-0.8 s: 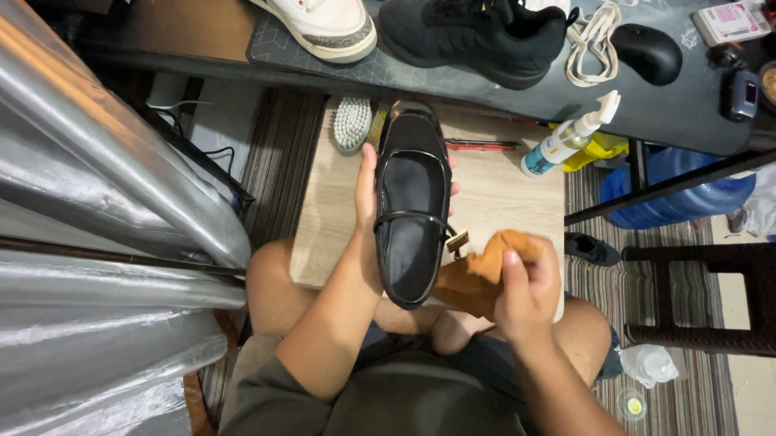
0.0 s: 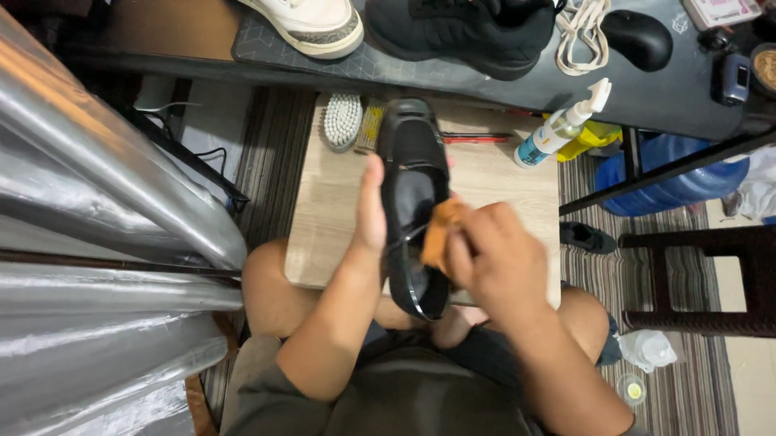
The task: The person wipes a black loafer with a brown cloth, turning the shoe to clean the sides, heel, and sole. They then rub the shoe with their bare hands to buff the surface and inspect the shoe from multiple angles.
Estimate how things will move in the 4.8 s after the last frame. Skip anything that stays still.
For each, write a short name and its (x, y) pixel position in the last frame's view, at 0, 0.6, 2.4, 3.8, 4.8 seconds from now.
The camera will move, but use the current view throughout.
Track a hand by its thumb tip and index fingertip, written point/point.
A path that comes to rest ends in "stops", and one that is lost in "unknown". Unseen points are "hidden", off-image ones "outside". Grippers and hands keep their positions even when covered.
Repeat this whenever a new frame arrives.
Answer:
black strapped loafer: (416, 208) (400, 203) (531, 195) (528, 203) (539, 205)
brown cloth: (441, 237) (473, 247) (507, 262) stops
left hand: (370, 163)/(444, 168) (345, 156)/(408, 146) unknown
right hand: (455, 231)/(456, 221) (484, 234)/(486, 209) (545, 264)/(564, 220) (548, 273)/(563, 225) (556, 277)/(575, 230)

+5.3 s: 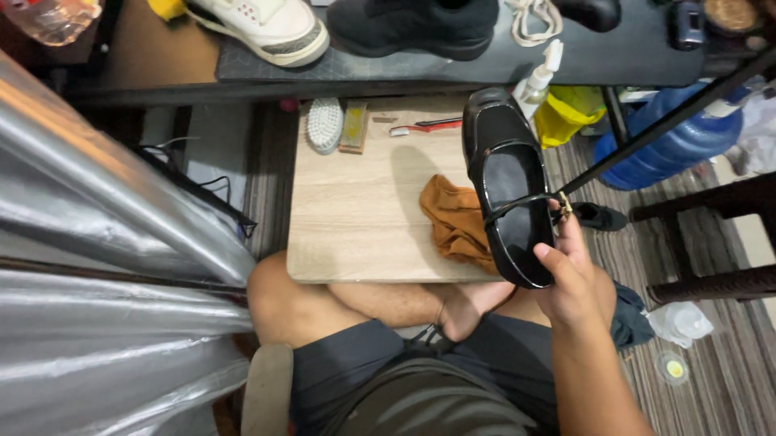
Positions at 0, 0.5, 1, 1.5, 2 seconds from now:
black strapped loafer: (509, 188) (498, 189) (517, 198) (520, 208) (512, 210)
black strapped loafer: hidden hidden (297, 328) (367, 233) (371, 239)
right hand: (539, 252)/(550, 205) (531, 253)/(537, 202) (551, 261)/(552, 216) (550, 275)/(553, 225) (544, 274)/(548, 223)

